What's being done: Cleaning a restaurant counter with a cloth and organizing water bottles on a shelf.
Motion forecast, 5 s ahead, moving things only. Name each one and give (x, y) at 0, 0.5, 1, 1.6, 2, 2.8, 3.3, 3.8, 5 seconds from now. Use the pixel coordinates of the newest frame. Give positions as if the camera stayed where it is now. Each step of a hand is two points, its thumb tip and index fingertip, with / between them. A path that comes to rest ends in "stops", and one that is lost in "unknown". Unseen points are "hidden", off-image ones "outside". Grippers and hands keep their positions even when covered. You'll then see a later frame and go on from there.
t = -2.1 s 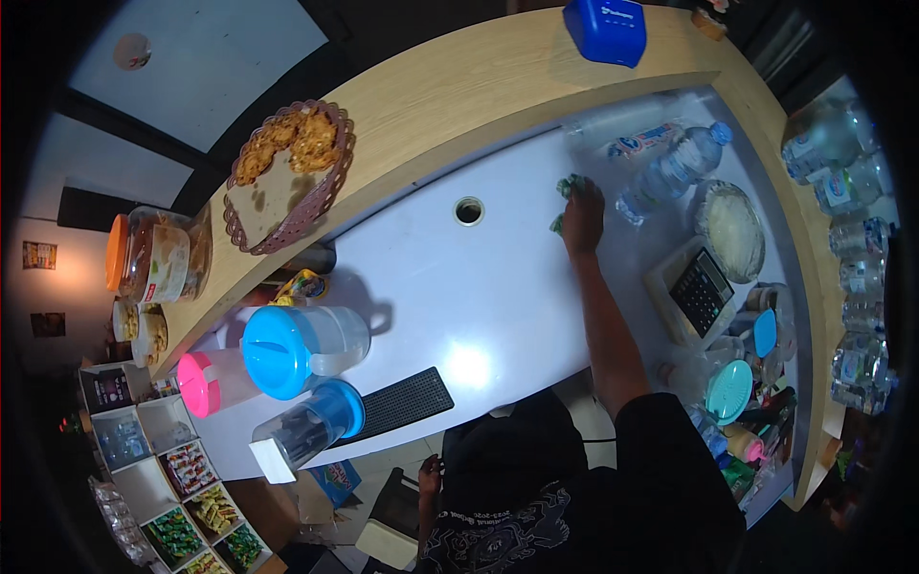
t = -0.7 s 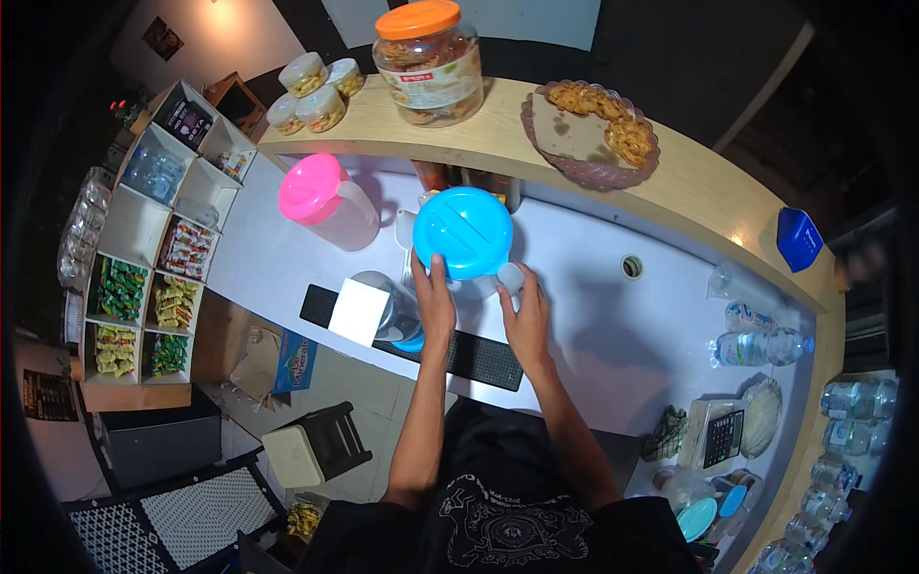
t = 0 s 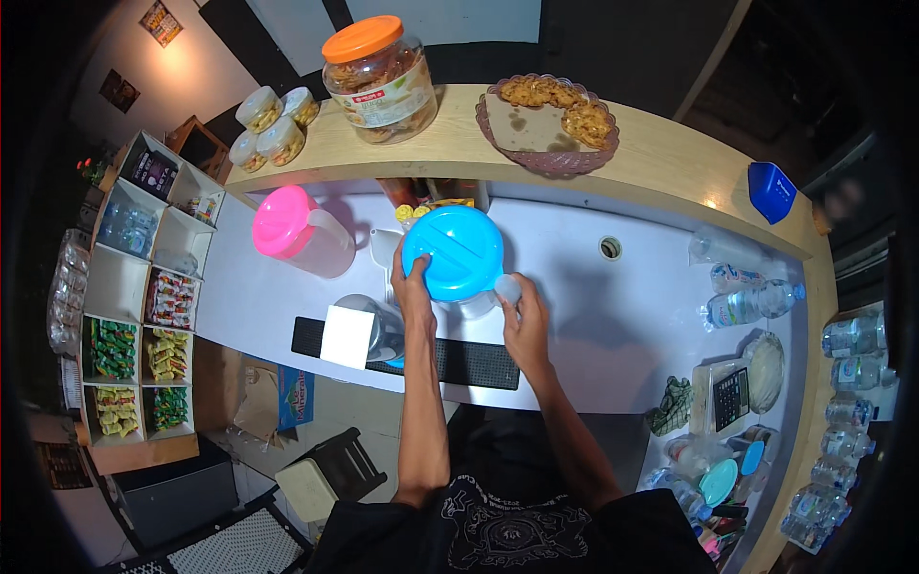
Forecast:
clear pitcher with blue lid: (454, 260) (538, 254) (551, 246) stops
clear cover with white square top: (356, 333) (356, 333) (356, 333) (356, 333) (356, 333) (371, 328) (469, 338) (606, 346) (619, 341)
blue holder filled with black straws: (392, 346) (392, 346) (392, 346) (392, 346) (392, 346) (410, 344) (494, 354) (573, 364) (584, 355)
left hand: (427, 256)/(412, 234) (519, 251)/(495, 225) (544, 251)/(505, 232) (542, 257)/(489, 245) (451, 366)/(459, 360) (371, 336)/(378, 328) (446, 340)/(457, 333) (561, 331)/(570, 321) (590, 375)/(575, 315)
right hand: (504, 296)/(511, 276) (588, 290)/(598, 271) (606, 265)/(608, 245) (598, 251)/(601, 232) (583, 309)/(588, 302) (396, 362)/(413, 304) (470, 375)/(501, 315) (572, 376)/(609, 339) (586, 373)/(655, 323)

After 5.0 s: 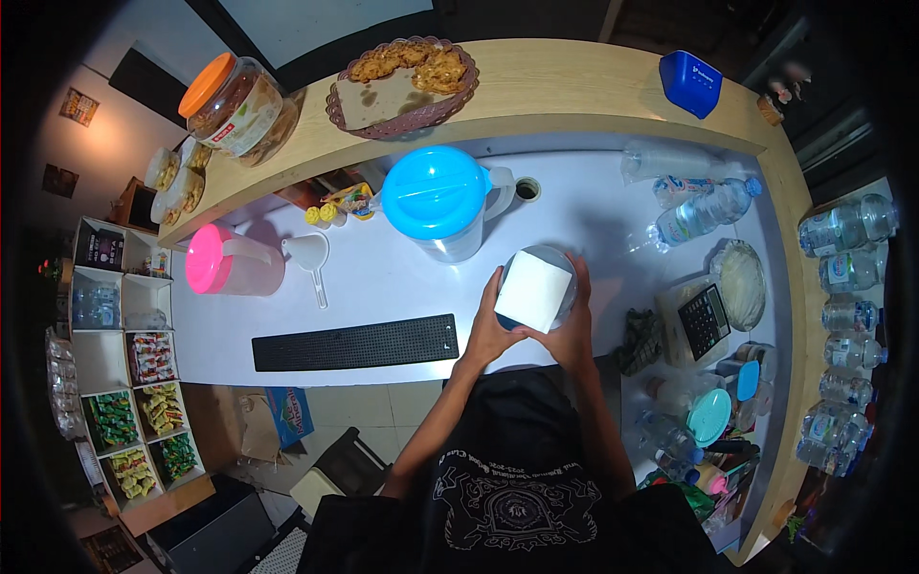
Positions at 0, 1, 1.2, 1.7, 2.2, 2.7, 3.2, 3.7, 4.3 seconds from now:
clear cover with white square top: (536, 287) (564, 274) (575, 272) (645, 267) (621, 277) stops
left hand: (531, 326)/(499, 267) (537, 326)/(499, 266) (538, 327)/(500, 265) (537, 327)/(499, 267) (533, 329)/(494, 271) (515, 312)/(501, 294) (491, 302)/(486, 301) (511, 317)/(504, 301) (511, 313)/(507, 304)
right hand: (512, 328)/(576, 256) (535, 315)/(611, 247) (548, 315)/(627, 252) (609, 284)/(685, 265) (591, 290)/(651, 277) (588, 312)/(643, 304) (589, 322)/(603, 309) (531, 326)/(535, 306) (538, 311)/(543, 303)

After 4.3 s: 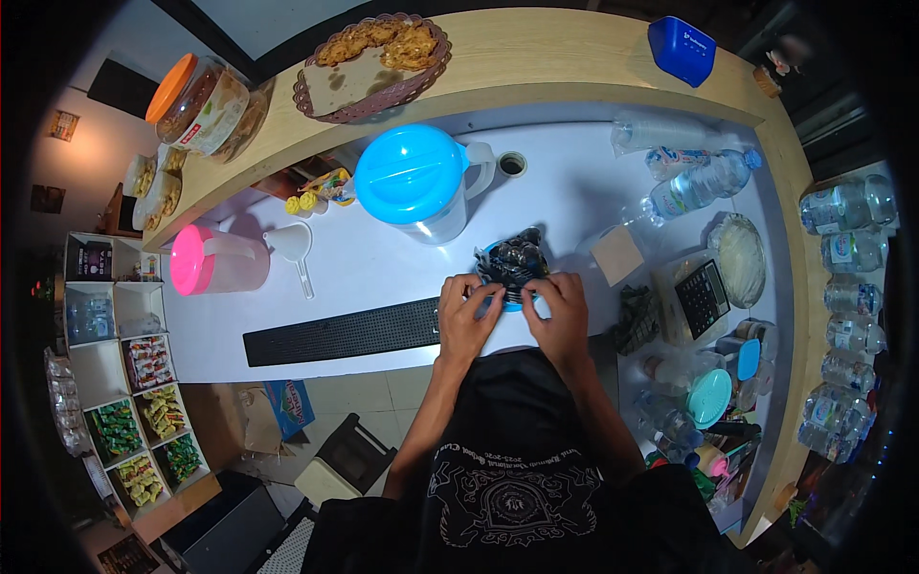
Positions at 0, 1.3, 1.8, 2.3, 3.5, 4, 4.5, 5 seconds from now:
wrapped black straw: hidden (531, 279) (564, 259) (538, 288) (523, 281) (520, 289) (537, 289) (537, 288)
left hand: (501, 295)/(496, 286) (488, 286)/(473, 273) (494, 288)/(475, 257) (500, 293)/(486, 263) (493, 281)/(483, 253) (494, 278)/(494, 266) (488, 278)/(491, 268) (499, 298)/(482, 255)
right hand: (528, 292)/(533, 284) (542, 286)/(545, 277) (595, 266)/(600, 259) (557, 273)/(561, 262) (530, 298)/(538, 290) (521, 295)/(525, 290) (504, 292)/(508, 287) (532, 292)/(541, 280)

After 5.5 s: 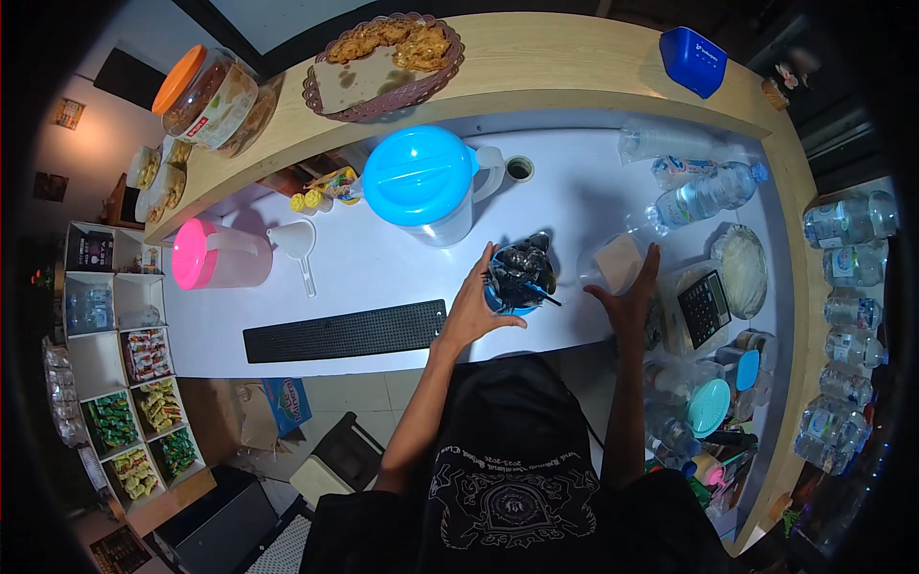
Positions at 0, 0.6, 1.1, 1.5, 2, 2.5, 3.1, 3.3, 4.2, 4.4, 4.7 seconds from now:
clear cover with white square top: (615, 263) (607, 261) (607, 260) (616, 260) (621, 267) (606, 284) (627, 276) (617, 272) stops
left hand: (529, 327)/(491, 243) (528, 312)/(492, 244) (529, 311)/(509, 277) (521, 321)/(474, 253) (535, 316)/(486, 240) (532, 304)/(485, 239) (519, 311)/(491, 289) (508, 302)/(494, 285) (510, 318)/(488, 290) (503, 315)/(494, 299) (501, 309)/(499, 301)
right hand: (587, 285)/(655, 244) (585, 279)/(646, 247) (585, 278)/(646, 249) (598, 273)/(653, 250) (623, 283)/(670, 256) (619, 312)/(661, 269) (606, 285)/(663, 272) (594, 287)/(654, 266) (560, 296)/(564, 289) (522, 306)/(530, 285) (511, 298)/(512, 276)

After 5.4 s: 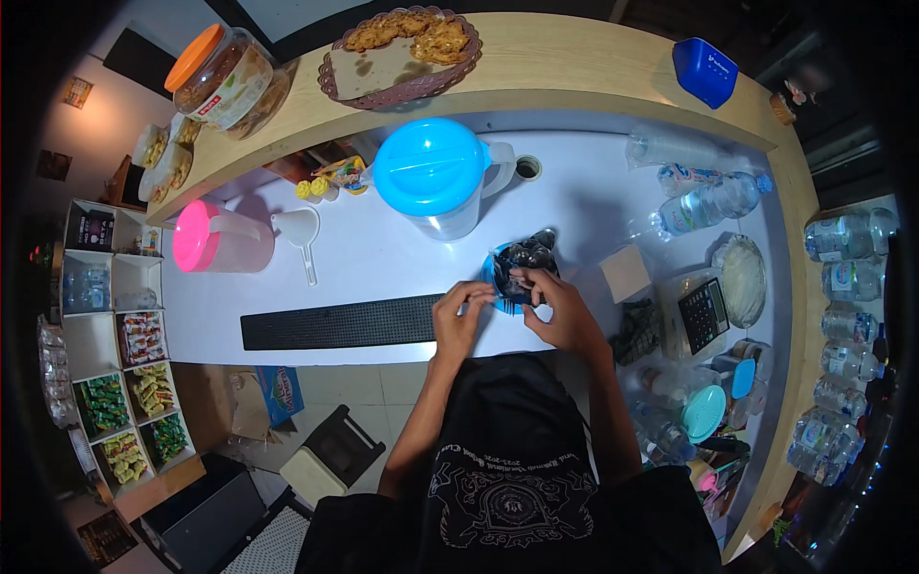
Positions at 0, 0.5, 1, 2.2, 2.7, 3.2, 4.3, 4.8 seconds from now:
left hand: (491, 295)/(488, 286) (501, 285)/(497, 277) (493, 278)/(494, 278) (498, 280)/(497, 273) (510, 294)/(516, 283) (504, 267)/(503, 254) (517, 318)/(492, 254) (538, 308)/(484, 232)
right hand: (522, 310)/(518, 277) (541, 291)/(546, 269) (560, 286)/(561, 271) (554, 282)/(552, 275) (522, 297)/(527, 275) (577, 264)/(578, 252) (593, 276)/(634, 254) (591, 286)/(639, 253)

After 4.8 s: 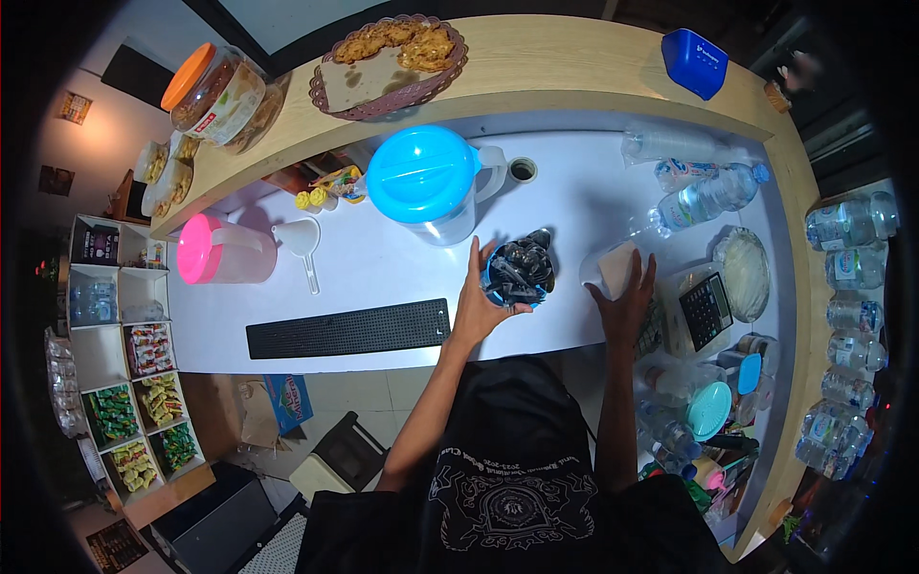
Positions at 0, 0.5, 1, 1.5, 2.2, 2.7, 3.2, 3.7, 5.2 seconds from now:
clear cover with white square top: (610, 268) (620, 249) (580, 260) (526, 273) (541, 287) (535, 278) (528, 271) (526, 266) (540, 271)
left hand: (536, 310)/(479, 236) (510, 310)/(478, 253) (512, 295)/(504, 255) (528, 303)/(484, 248) (515, 302)/(494, 251) (514, 297)/(495, 254) (517, 304)/(494, 255) (533, 315)/(491, 247) (544, 285)/(501, 238)
right hand: (590, 285)/(637, 250) (627, 257)/(657, 233) (579, 302)/(645, 215) (523, 315)/(532, 236) (539, 328)/(571, 255) (528, 311)/(573, 246) (519, 301)/(554, 232) (518, 296)/(550, 226) (536, 307)/(575, 232)

